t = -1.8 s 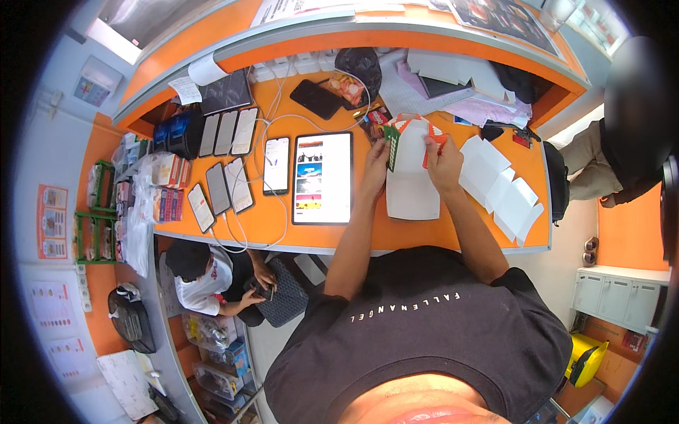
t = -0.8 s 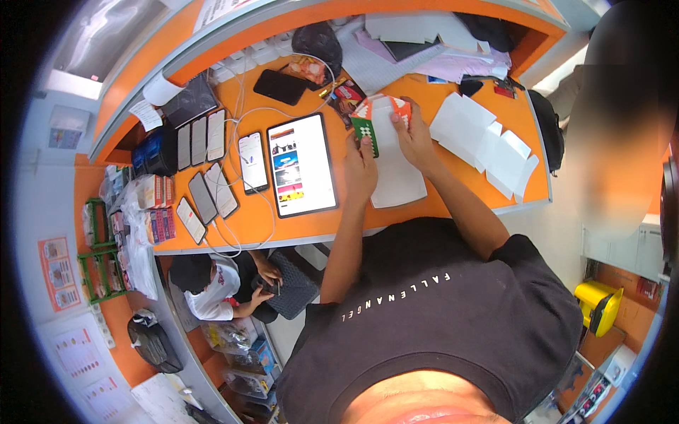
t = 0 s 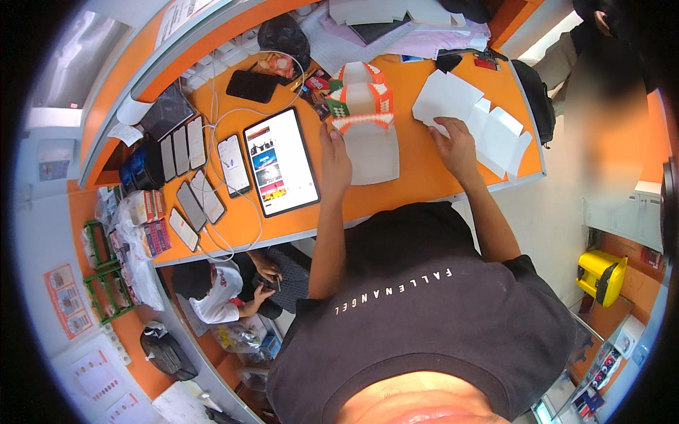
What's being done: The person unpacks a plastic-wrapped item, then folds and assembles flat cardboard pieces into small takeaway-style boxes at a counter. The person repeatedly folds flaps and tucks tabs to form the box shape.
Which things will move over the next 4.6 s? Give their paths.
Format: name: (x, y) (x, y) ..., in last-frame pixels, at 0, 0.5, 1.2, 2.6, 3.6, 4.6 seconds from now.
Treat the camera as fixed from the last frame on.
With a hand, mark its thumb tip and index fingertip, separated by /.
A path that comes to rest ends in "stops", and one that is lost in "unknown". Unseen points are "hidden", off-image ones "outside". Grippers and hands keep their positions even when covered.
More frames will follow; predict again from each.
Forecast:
stack of nested printed takeaway boxes: (363, 119) (356, 121) (353, 121) (385, 148) (402, 158) (384, 165)
left hand: (333, 132)/(328, 122) (336, 142)/(334, 135) (322, 139)/(321, 126) (313, 169)/(332, 146) (377, 153)/(375, 139) (383, 167)/(372, 143)
right hand: (433, 129)/(434, 121) (397, 145)/(399, 132) (391, 147)/(395, 102) (429, 191)/(404, 134) (414, 196)/(405, 146) (402, 180)/(385, 136)

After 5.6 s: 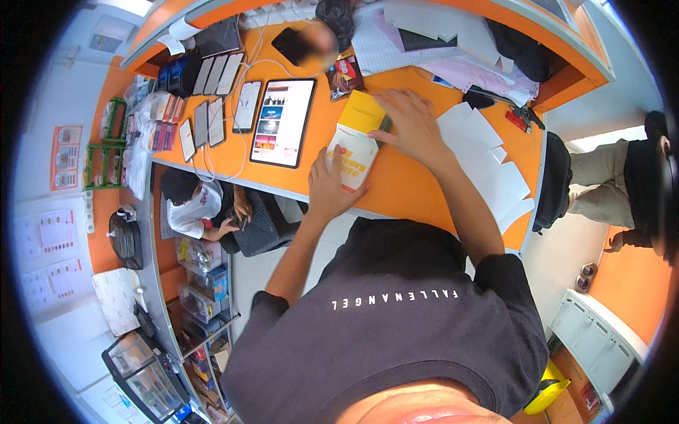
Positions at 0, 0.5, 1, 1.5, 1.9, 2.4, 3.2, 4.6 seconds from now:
stack of nested printed takeaway boxes: (355, 140) (366, 116) stops
foldable cardboard box blank, white inside: (484, 165) (485, 166) (446, 159) (460, 163) (460, 169) (460, 174) (457, 156) (446, 157)
left hand: (365, 185)/(340, 146) (381, 154)/(347, 126) (423, 164)/(413, 145) (433, 163)/(435, 131) (431, 162)/(439, 131) (435, 165)/(445, 142) (419, 137)/(415, 131) (428, 164)/(424, 160)
right hand: (379, 136)/(382, 98) (460, 177)/(459, 166) (423, 200)/(424, 187) (427, 167)/(447, 134) (444, 163)/(450, 131) (463, 150)/(463, 126) (454, 143)/(454, 128) (436, 173)/(439, 151)

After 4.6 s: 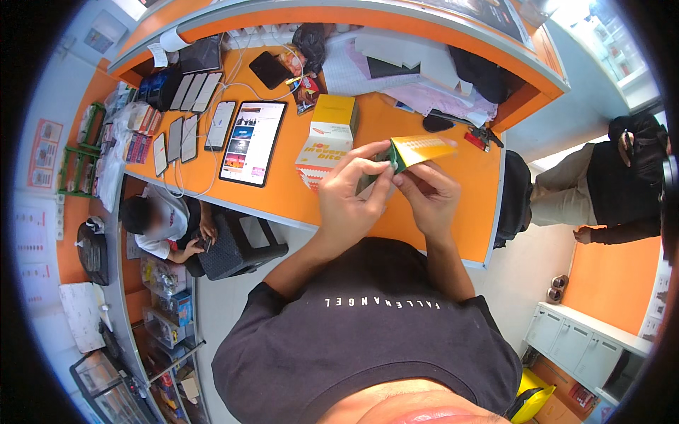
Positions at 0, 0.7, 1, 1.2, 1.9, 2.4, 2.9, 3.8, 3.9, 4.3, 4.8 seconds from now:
foldable cardboard box blank, white inside: (403, 164) (399, 167) (398, 166) (398, 168) (386, 183) (395, 175) (394, 182) (380, 177) (380, 178) (379, 176) (380, 167)
left hand: (387, 171)/(383, 169) (381, 173)/(374, 165) (383, 179)/(376, 174) (382, 183)/(381, 178) (349, 167)/(340, 160) (398, 181)/(379, 143) (380, 168)/(381, 151) (389, 194)/(390, 162) (389, 195)/(390, 163) (387, 197)/(390, 166) (379, 190)/(390, 165)
right hand: (394, 182)/(397, 161) (386, 185)/(389, 165) (386, 186)/(388, 166) (385, 187)/(386, 169) (407, 190)/(415, 177) (419, 178)/(420, 161) (421, 181)/(420, 166) (406, 191)/(403, 181) (406, 193)/(402, 185) (409, 194)/(407, 185) (408, 195)/(408, 188)

